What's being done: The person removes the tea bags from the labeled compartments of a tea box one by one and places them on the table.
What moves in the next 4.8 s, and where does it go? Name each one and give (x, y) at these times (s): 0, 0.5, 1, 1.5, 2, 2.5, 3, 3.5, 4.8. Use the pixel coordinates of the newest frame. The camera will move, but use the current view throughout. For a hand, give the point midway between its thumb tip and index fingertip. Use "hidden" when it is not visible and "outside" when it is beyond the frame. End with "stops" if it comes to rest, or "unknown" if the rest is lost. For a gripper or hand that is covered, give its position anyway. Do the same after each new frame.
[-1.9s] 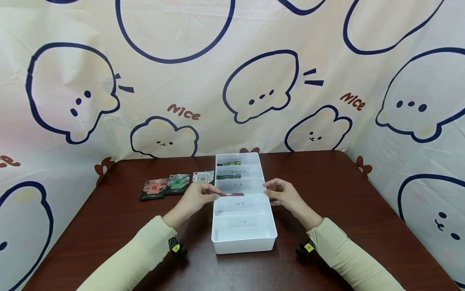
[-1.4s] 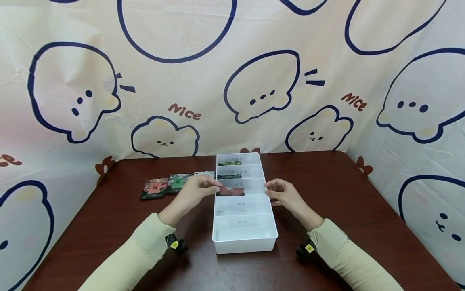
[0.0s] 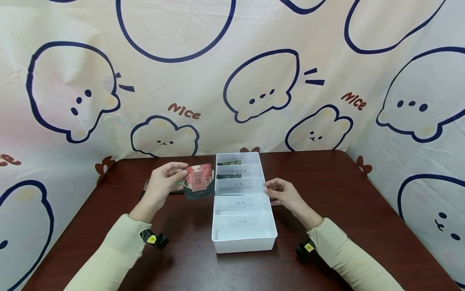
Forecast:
red tea bag: (198, 181) (193, 194) (198, 202) (200, 204) (201, 205) (201, 205) (202, 204) (203, 204) (203, 209)
left hand: (183, 168) (179, 182) (187, 189) (191, 195) (192, 199) (193, 200) (193, 200) (193, 199) (215, 191)

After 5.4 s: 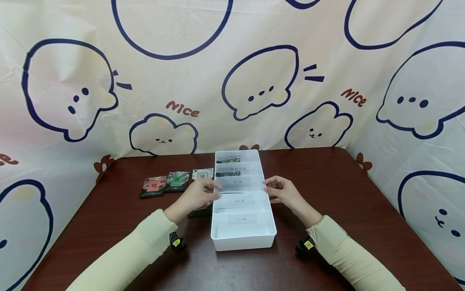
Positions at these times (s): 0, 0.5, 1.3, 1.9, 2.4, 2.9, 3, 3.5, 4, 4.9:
red tea bag: hidden (230, 192) (229, 186) (216, 178) (202, 180) (183, 183) (180, 185) (169, 197) (172, 206) (173, 208)
left hand: (218, 194) (217, 196) (215, 179) (205, 160) (192, 166) (174, 172) (170, 174) (161, 187) (164, 197) (165, 203)

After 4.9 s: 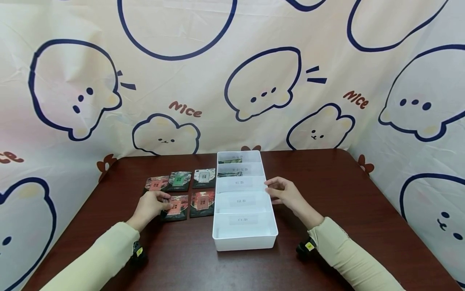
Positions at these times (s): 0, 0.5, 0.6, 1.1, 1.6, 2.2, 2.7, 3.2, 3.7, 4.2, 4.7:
left hand: (167, 202) (166, 203) (166, 203) (166, 203) (165, 190) (196, 166) (215, 172) (218, 175) (218, 175) (218, 171) (217, 166)

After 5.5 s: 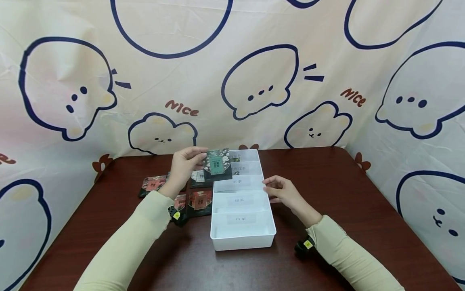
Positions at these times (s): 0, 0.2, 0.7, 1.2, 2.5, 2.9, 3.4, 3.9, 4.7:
teal floral tea bag: (217, 165) (212, 169) (191, 173) (159, 182) (141, 212) stops
left hand: (202, 152) (198, 157) (176, 164) (146, 171) (134, 203) (135, 206) (137, 205) (137, 206) (137, 196)

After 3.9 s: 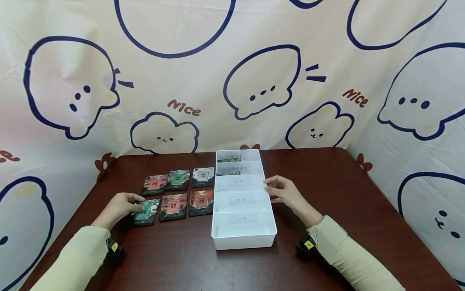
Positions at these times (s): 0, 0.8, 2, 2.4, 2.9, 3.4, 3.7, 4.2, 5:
teal floral tea bag: (229, 173) (229, 173) (229, 173) (229, 173) (229, 173) (231, 172) (231, 172) (230, 169) (218, 162)
left hand: (139, 205) (139, 195) (208, 168) (213, 171) (217, 174) (218, 175) (218, 176) (215, 169) (201, 152)

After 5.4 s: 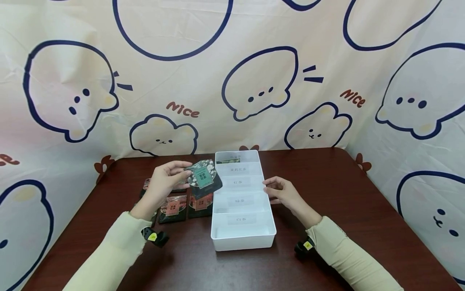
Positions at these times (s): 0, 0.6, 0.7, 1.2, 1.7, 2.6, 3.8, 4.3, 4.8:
teal floral tea bag: (203, 179) (188, 208) (188, 218) (195, 234) (198, 237) stops
left hand: (186, 168) (171, 197) (173, 205) (183, 219) (188, 224) (190, 228) (192, 179) (208, 155) (214, 158)

